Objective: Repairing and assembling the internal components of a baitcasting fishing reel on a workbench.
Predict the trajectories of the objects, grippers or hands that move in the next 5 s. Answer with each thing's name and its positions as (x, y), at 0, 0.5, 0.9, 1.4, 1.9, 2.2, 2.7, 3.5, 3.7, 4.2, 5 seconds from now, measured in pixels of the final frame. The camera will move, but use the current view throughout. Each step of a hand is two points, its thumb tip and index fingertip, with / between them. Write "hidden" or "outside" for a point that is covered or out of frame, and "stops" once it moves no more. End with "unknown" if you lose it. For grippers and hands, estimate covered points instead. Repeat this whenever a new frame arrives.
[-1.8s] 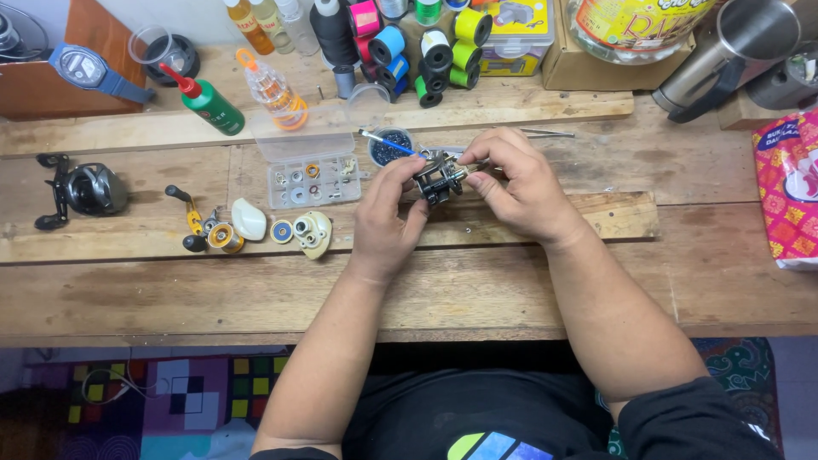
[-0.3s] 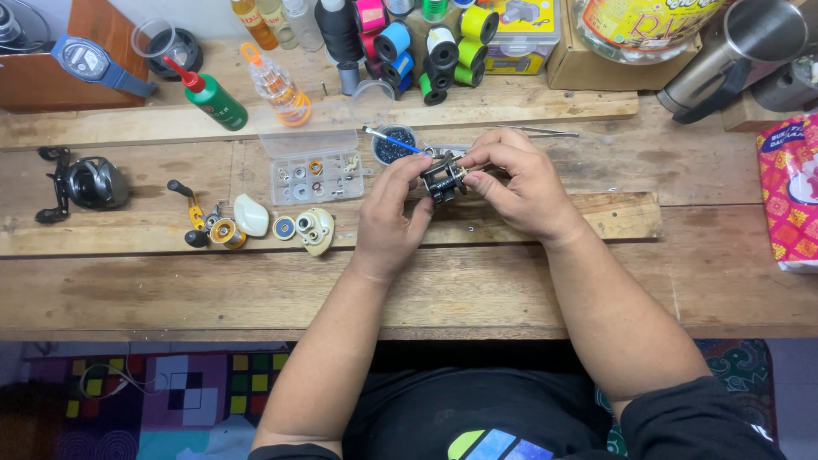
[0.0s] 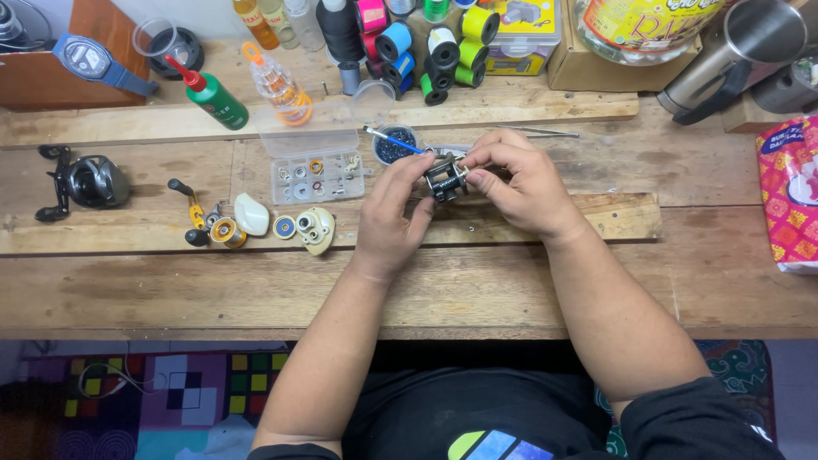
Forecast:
left hand: (432, 192)/(433, 156) (440, 197)/(435, 162) (440, 198)/(429, 195) (436, 195)/(432, 195) (436, 193)/(432, 193) (435, 193)/(431, 193) (433, 190)/(427, 190) (429, 193)/(423, 184) (424, 192)/(427, 188) (427, 191)/(429, 188) (430, 194)/(430, 194)
right hand: (466, 170)/(462, 167) (471, 176)/(466, 173) (473, 175)/(466, 170) (474, 176)/(468, 170) (472, 179)/(469, 171) (473, 174)/(470, 175) (468, 181)/(472, 172) (467, 183)/(471, 167) (473, 176)/(477, 162) (473, 183)/(474, 171) (473, 190)/(471, 177)

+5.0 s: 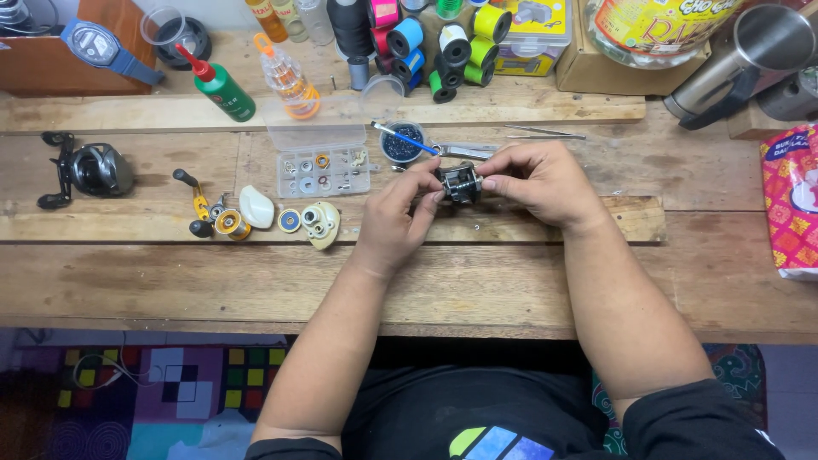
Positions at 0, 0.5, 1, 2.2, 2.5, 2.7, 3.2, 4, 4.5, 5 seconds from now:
black baitcasting reel frame: (460, 184) (458, 183) (460, 184) (451, 174) (445, 170) (445, 168) (452, 167) (457, 168) stops
left hand: (439, 189)/(439, 189) (437, 188)/(440, 187) (434, 186)/(438, 187) (421, 176)/(426, 175) (416, 174)/(417, 172) (417, 174)/(418, 170) (424, 175)/(424, 175) (436, 179)/(434, 177) (437, 179)/(437, 177) (444, 178)/(440, 175)
right hand: (480, 187)/(479, 174) (479, 185)/(476, 170) (479, 191)/(483, 178) (475, 171)/(476, 166) (460, 192)/(468, 156) (459, 193)/(467, 156) (468, 182)/(473, 150) (476, 175)/(479, 146) (474, 178)/(480, 148) (479, 176)/(472, 152)

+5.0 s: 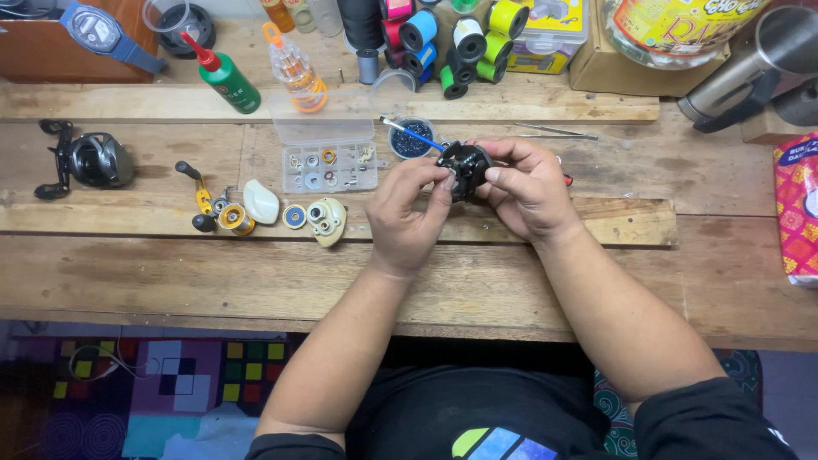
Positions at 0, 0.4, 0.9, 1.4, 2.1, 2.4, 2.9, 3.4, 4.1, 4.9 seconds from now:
right hand: (484, 175)/(478, 149) (485, 171)/(475, 147) (481, 172)/(477, 145) (477, 174)/(478, 144) (477, 173)/(476, 145) (478, 173)/(478, 146) (477, 175)/(476, 147) (481, 171)/(474, 149) (485, 159)/(464, 145) (472, 189)/(472, 148)

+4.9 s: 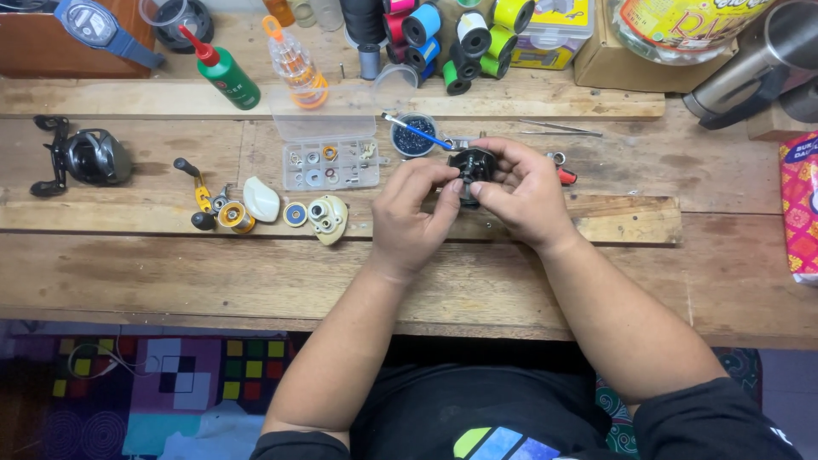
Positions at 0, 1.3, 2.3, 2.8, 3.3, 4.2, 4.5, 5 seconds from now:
left hand: (455, 179)/(456, 172) (457, 179)/(463, 172) (465, 172)/(457, 171) (464, 176)/(460, 173) (464, 182)/(456, 179) (466, 187)/(457, 187) (471, 193)/(461, 195) (471, 192)/(455, 194)

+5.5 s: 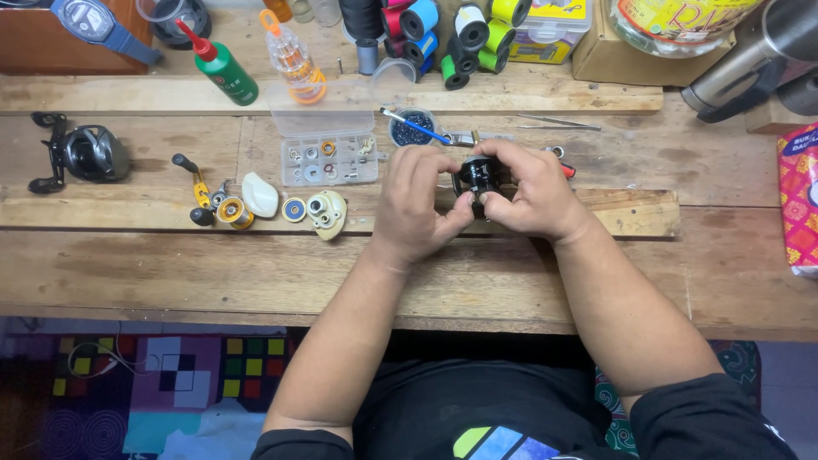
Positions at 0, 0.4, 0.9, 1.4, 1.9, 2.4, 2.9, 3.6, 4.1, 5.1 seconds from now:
left hand: (474, 190)/(455, 173) (465, 206)/(463, 157) (463, 209)/(464, 166) (460, 206)/(464, 166) (458, 204)/(462, 167) (464, 207)/(458, 167) (467, 195)/(455, 163) (467, 193)/(454, 164) (467, 191)/(453, 168) (463, 191)/(450, 170)
right hand: (482, 199)/(472, 155) (480, 202)/(470, 158) (482, 203)/(479, 158) (480, 203)/(479, 155) (479, 200)/(478, 152) (477, 200)/(480, 152) (481, 185)/(485, 140) (480, 185)/(481, 139) stops

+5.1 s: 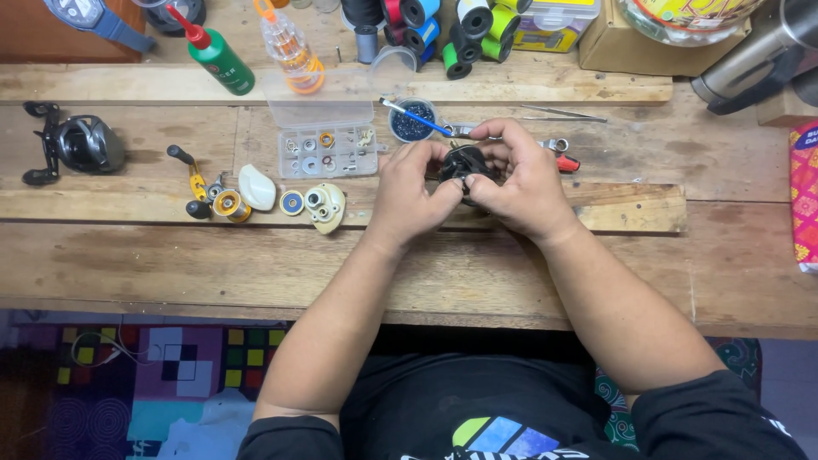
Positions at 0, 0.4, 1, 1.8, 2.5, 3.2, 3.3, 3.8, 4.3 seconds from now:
black baitcasting reel frame: (464, 169) (464, 169) (468, 166) (459, 161) (432, 149) (439, 154) (439, 155) (446, 161) (454, 163)
tiny metal clip: hidden hidden hidden hidden (491, 205) (480, 197) (479, 191) (484, 167) (490, 156)
left hand: (461, 185)/(448, 164) (462, 185)/(449, 164) (463, 175)/(453, 157) (460, 176)/(449, 134) (430, 145)/(425, 121) (435, 148)/(433, 126) (438, 150)/(435, 128) (449, 148)/(449, 137) (461, 146)/(456, 149)
right hand: (472, 179)/(472, 134) (471, 179)/(472, 136) (479, 163)/(481, 122) (471, 172)/(467, 122) (494, 204)/(493, 195) (486, 198)/(484, 179) (484, 190)/(484, 178) (489, 166)/(487, 164) (495, 154)/(492, 153)

